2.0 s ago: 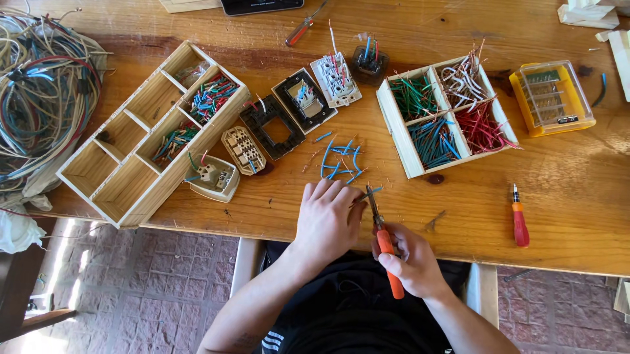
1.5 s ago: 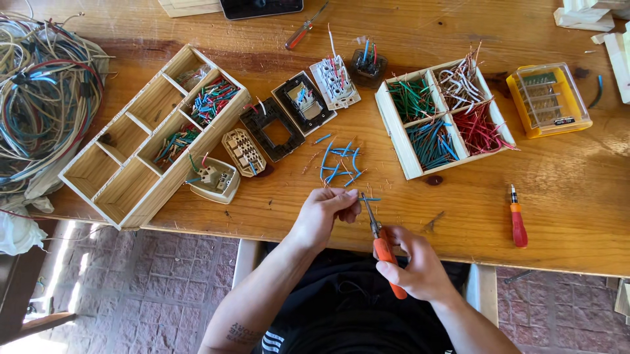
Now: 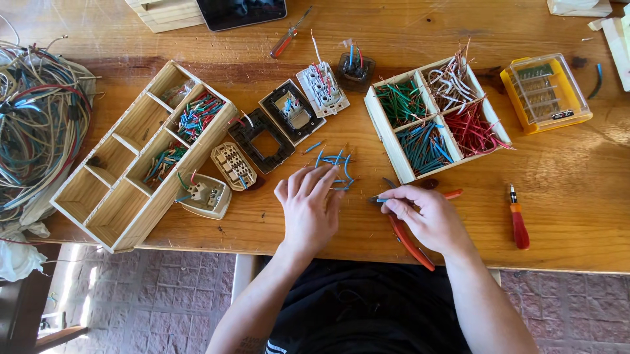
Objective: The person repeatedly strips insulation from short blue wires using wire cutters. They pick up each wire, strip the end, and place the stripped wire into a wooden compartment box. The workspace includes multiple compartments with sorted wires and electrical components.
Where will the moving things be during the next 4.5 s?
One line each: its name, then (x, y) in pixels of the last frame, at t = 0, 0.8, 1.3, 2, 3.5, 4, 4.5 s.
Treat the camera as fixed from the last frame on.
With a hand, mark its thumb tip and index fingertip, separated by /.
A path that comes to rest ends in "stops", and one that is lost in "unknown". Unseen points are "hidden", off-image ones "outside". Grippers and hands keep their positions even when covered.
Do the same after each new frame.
orange-handled wire cutters: (405, 218) (405, 218) (405, 218) (405, 218) (396, 251) (393, 247) (388, 247)
short blue wire: (381, 201) (427, 176) hidden hidden hidden hidden hidden
short blue wire: hidden hidden hidden (433, 125) (364, 204) (370, 210) (367, 209)
left hand: (341, 190)/(337, 169) (148, 170)/(147, 162) (222, 169)/(226, 165) (292, 179)/(301, 176) (361, 209)/(356, 209) (366, 213)/(363, 214) (364, 218)/(362, 216)
right hand: (388, 201)/(381, 202) (429, 180)/(428, 175) (424, 136)/(421, 122) (447, 134)/(451, 129) (390, 267)/(388, 239) (388, 262)/(383, 241) (382, 263)/(380, 241)

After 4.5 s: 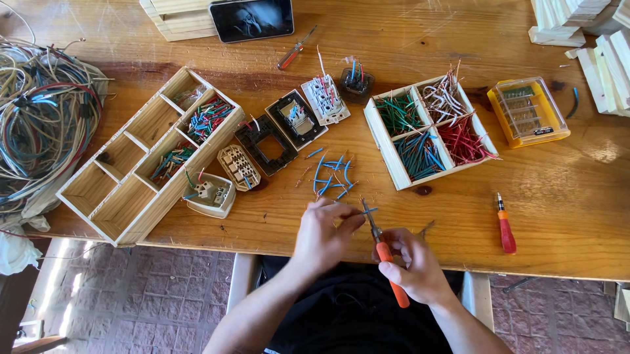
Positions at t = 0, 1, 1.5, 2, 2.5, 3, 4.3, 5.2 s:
orange-handled wire cutters: (385, 252) (396, 241) (385, 253) (380, 253) (386, 256) (403, 250) (400, 221) (400, 221)
short blue wire: (367, 211) (370, 202) (368, 206) (366, 209) (365, 218) (372, 225) (372, 222) (366, 214)
left hand: (364, 219)/(362, 218) (378, 254)/(381, 248) (354, 217)/(362, 211) (356, 212)/(358, 211) (360, 221)/(354, 232) (364, 220)/(360, 235) (368, 220)/(365, 219) (362, 215)/(366, 212)
right hand: (380, 264)/(378, 243) (395, 246)/(383, 238) (385, 258)/(376, 252) (378, 264)/(374, 248) (382, 276)/(390, 243) (402, 273)/(402, 230) (376, 223)/(372, 222) (371, 213)/(366, 209)

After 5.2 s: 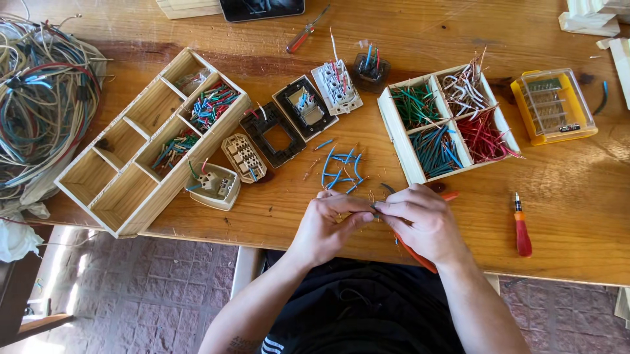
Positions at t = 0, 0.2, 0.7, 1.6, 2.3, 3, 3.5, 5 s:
orange-handled wire cutters: (408, 218) (408, 218) (408, 218) (408, 218) (408, 218) (408, 218) (410, 219) (392, 256)
short blue wire: (376, 213) (375, 212) (355, 198) hidden hidden hidden hidden hidden
left hand: (373, 215)/(377, 212) (374, 212)/(377, 212) (344, 194)/(347, 190) (170, 156)/(141, 142) (256, 156)/(244, 140) (381, 214)/(383, 213) (373, 214)/(370, 214) (379, 215)/(374, 219)
right hand: (381, 211)/(376, 207) (380, 208)/(375, 206) (360, 199)/(358, 196) (432, 146)/(435, 146) (446, 131)/(449, 130) (397, 224)/(397, 218) (404, 245)/(427, 207) (388, 271)/(384, 247)

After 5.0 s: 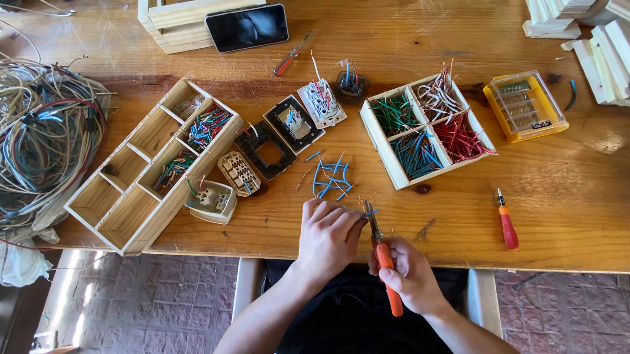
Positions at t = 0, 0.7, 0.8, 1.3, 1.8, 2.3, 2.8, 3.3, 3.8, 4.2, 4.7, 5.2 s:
orange-handled wire cutters: (383, 256) (384, 259) (384, 259) (384, 261) (383, 261) (386, 259) (399, 243) (386, 257) stops
short blue wire: (368, 214) (370, 216) (370, 216) (370, 215) (367, 218) (368, 223) (352, 206) (348, 207) (356, 219) (355, 218) (363, 217) (363, 215)
left hand: (365, 216)/(361, 219) (365, 215)/(364, 215) (365, 214)/(363, 215) (365, 219)/(362, 223) (362, 217)/(363, 219) (366, 224)/(369, 221) (343, 209)/(350, 206) (346, 209)/(344, 204) (358, 220)/(357, 214) (358, 217)/(355, 214) (358, 212)/(360, 216) (362, 211)/(358, 216)
right hand: (380, 270)/(375, 248) (380, 273)/(375, 253) (381, 273)/(376, 252) (379, 277)/(376, 257) (379, 276)/(374, 255) (384, 273)/(377, 250) (394, 255)/(396, 233) (389, 264)/(374, 253) (391, 266)/(372, 252) (388, 267)/(371, 253) stops

